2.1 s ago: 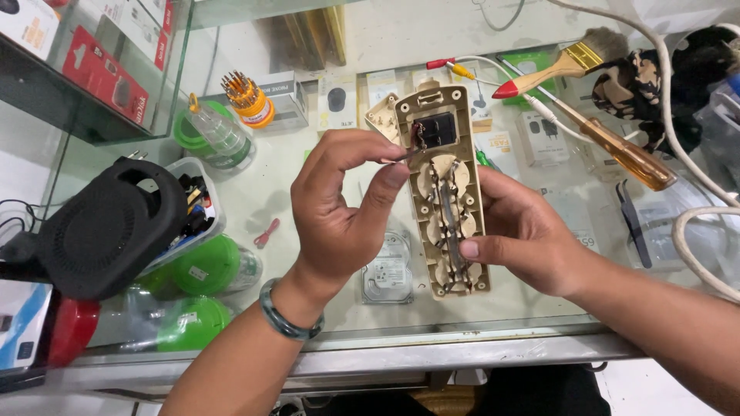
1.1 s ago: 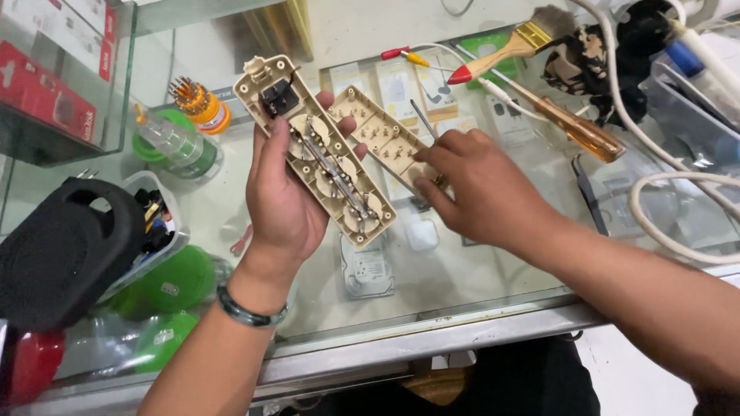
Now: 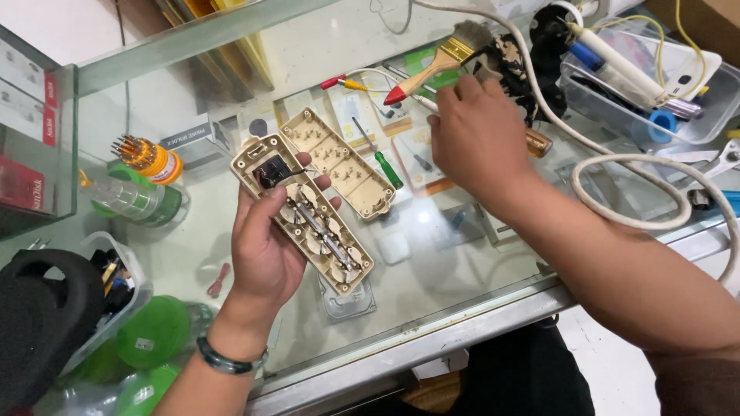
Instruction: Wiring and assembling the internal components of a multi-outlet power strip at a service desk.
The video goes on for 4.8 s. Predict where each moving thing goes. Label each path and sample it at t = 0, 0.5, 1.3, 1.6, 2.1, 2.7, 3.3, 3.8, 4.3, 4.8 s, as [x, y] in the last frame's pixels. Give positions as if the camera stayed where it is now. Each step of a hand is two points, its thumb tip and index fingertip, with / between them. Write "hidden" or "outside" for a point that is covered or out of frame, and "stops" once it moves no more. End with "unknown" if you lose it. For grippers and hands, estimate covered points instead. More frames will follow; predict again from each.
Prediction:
beige power strip body with switch: [303, 215] [297, 216] [289, 219] [290, 223] [289, 223] [261, 243] [332, 290] [250, 222] [266, 238] [357, 291]
white power cord with stripped wires: [567, 129] [567, 129] [550, 114] outside [514, 7] [391, 217] [403, 269] [491, 171] [375, 182] [438, 296]
left hand: [284, 191]/[280, 156] [264, 180]/[272, 152] [208, 177]/[282, 161] [214, 175]/[288, 159] [206, 173]/[283, 157] [174, 182]/[263, 159] [271, 198]/[365, 203] [156, 155]/[254, 146] [174, 168]/[296, 148] [308, 198]/[410, 216]
right hand: [433, 121]/[445, 110] [434, 124]/[446, 109] outside outside outside [460, 225]/[456, 225] [341, 86]/[347, 93] [462, 76]/[444, 26] [412, 189]/[395, 188] [405, 165]/[386, 161]

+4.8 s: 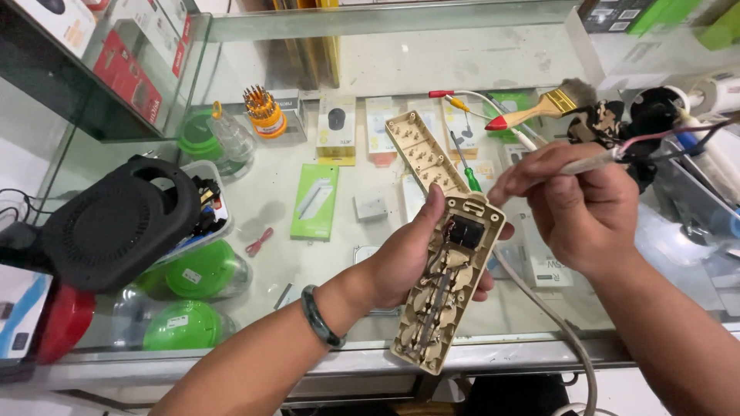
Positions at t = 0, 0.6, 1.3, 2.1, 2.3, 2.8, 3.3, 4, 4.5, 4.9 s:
beige power strip body with switch: [447, 281] [395, 256] [402, 260] [429, 257] [437, 256] [444, 272] [452, 270] [455, 271] [456, 278] [455, 281]
white power cord with stripped wires: [539, 303] [606, 314] [615, 343] [499, 286] [499, 289] [486, 288] [490, 253] [498, 252] [496, 237] [494, 230]
left hand: [438, 187]/[508, 231] [415, 184]/[422, 186] [431, 188]/[437, 201] [448, 193]/[467, 184] [450, 195]/[473, 181] [451, 206]/[450, 193] [463, 237]/[459, 212] [469, 227]/[465, 223] [469, 237]/[476, 223] [464, 238]/[466, 225]
right hand: [556, 181]/[531, 174] [531, 195]/[523, 188] [503, 216]/[495, 215] [458, 273]/[472, 257] [456, 282]/[468, 259] [458, 276]/[450, 243] [488, 245]/[461, 226] [483, 243]/[477, 222] [482, 222]/[478, 219] [473, 222]/[477, 220]

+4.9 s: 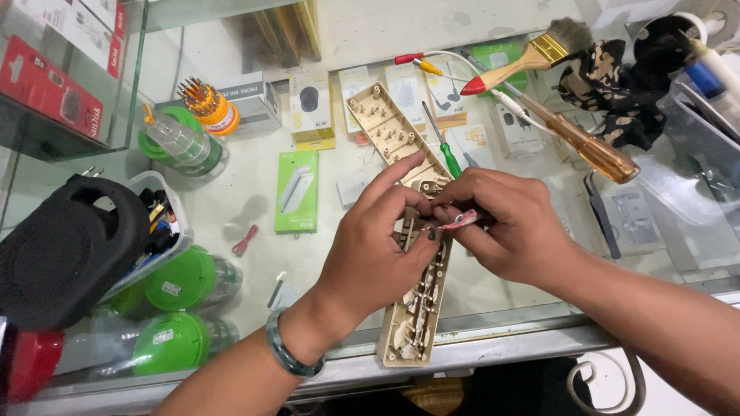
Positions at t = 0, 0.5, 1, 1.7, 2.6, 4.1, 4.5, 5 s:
beige power strip body with switch: [422, 281] [419, 281] [411, 280] [402, 280] [397, 276] [380, 288] [374, 276] [373, 269]
white power cord with stripped wires: [462, 218] [460, 214] [457, 213] [456, 215] [641, 339] hidden outside hidden
left hand: [430, 230]/[430, 216] [426, 231]/[432, 215] [417, 224]/[424, 214] [420, 224]/[425, 220] [413, 220]/[403, 214] [403, 237]/[408, 228] [389, 221]/[392, 213] [386, 215]/[386, 208]
right hand: [438, 212]/[442, 208] [449, 211]/[441, 207] [443, 210]/[439, 209] [453, 208]/[440, 223] [508, 114]/[504, 110] outside [474, 6]/[464, 6] [496, 17]/[481, 22]

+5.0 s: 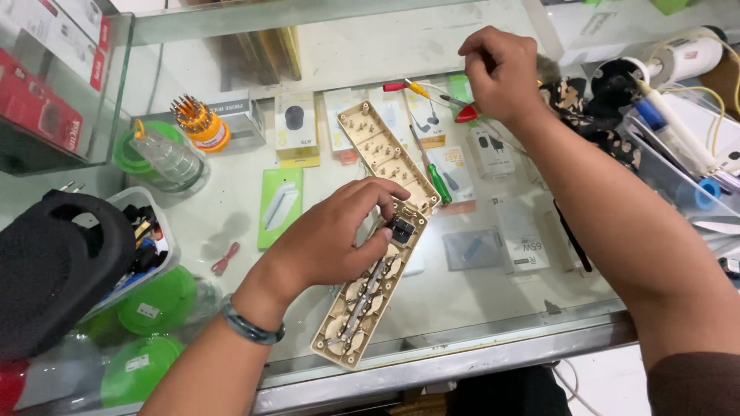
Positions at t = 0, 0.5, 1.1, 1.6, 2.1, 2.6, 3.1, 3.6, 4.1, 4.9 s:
beige power strip body with switch: [371, 284] [370, 286] [375, 282] [374, 281] [378, 275] [390, 271] [410, 272] [429, 275] [430, 273] [439, 285]
black curved tweezers: [572, 237] [572, 237] [575, 235] [501, 185] [474, 217] [445, 251] [463, 256] hidden hidden [484, 220]
left hand: [383, 232]/[383, 226] [384, 232]/[395, 216] [380, 231]/[393, 216] [380, 227]/[383, 224] [394, 225]/[390, 224] [417, 243]/[401, 233] [430, 253]/[412, 243] [430, 304]/[427, 268] [420, 232]/[431, 216] [420, 240]/[422, 229]
right hand: [476, 55]/[463, 58] [565, 102]/[548, 104] [546, 228]/[557, 207] [480, 189]/[478, 178] [451, 233]/[426, 210] [442, 255]/[441, 237] [454, 258]/[455, 235] [459, 233]/[439, 204] [460, 241]/[445, 208] [447, 236]/[447, 204]

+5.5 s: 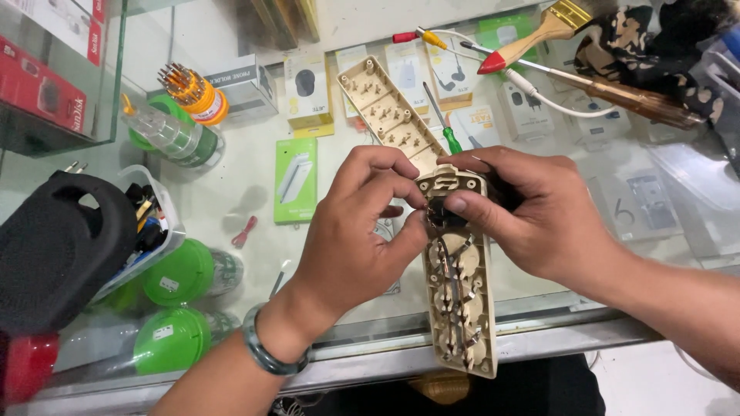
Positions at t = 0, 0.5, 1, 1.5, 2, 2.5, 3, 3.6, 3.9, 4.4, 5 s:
beige power strip body with switch: [458, 272] [466, 262] [471, 251] [466, 215] [470, 214] [443, 208] [436, 207] [441, 208] [437, 211] [452, 233] [449, 243]
beige power strip back cover: [390, 116] [390, 116] [390, 116] [397, 96] [394, 126] stops
black curved tweezers: [503, 191] [501, 178] [495, 170] [494, 187] [494, 184] hidden hidden [448, 260] [473, 228] [496, 211] [498, 223]
left hand: [420, 213]/[420, 205] [416, 203]/[425, 198] [417, 193]/[418, 185] [396, 180]/[395, 180] [394, 173]/[394, 169] [387, 202]/[387, 207] [392, 203]/[397, 199] [387, 201]/[395, 187] [392, 205]/[400, 191] [403, 214]/[403, 212] [408, 217]/[400, 213]
right hand: [452, 201]/[451, 163] [461, 182]/[440, 156] [457, 168]/[440, 144] [442, 229]/[447, 127] [457, 212]/[430, 145] [455, 219]/[453, 185] [428, 250]/[433, 223] [445, 234]/[429, 234] [484, 209]/[451, 209] [506, 202]/[465, 213] [468, 219]/[457, 218]

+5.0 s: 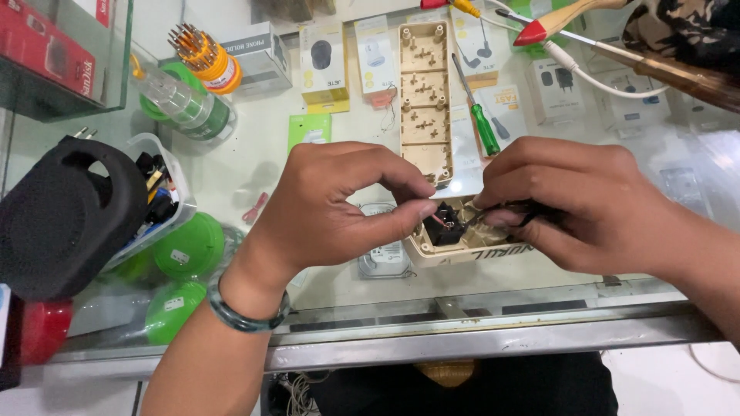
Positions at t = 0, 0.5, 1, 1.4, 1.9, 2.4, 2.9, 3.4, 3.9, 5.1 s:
beige power strip body with switch: [476, 231] [477, 236] [479, 238] [480, 240] [485, 240] [486, 238] [489, 233] [479, 221] [486, 215] [459, 212]
black curved tweezers: [532, 213] [542, 219] [546, 220] [550, 224] [570, 244] [570, 236] [572, 236] [558, 254] [538, 201] hidden
left hand: [434, 202]/[425, 196] [434, 204]/[423, 191] [436, 207]/[426, 192] [438, 206]/[427, 194] [439, 208]/[428, 197] [439, 208]/[432, 196] [441, 211]/[433, 196] [444, 214]/[445, 198] [441, 212]/[446, 202] [417, 217]/[411, 218]
right hand: [498, 207]/[486, 205] [501, 214]/[499, 206] [504, 214]/[500, 208] [510, 211]/[497, 209] [513, 225]/[506, 206] [518, 209]/[504, 203] [511, 216]/[514, 198] [509, 227]/[511, 217] [493, 223]/[499, 171] [486, 224]/[469, 203]

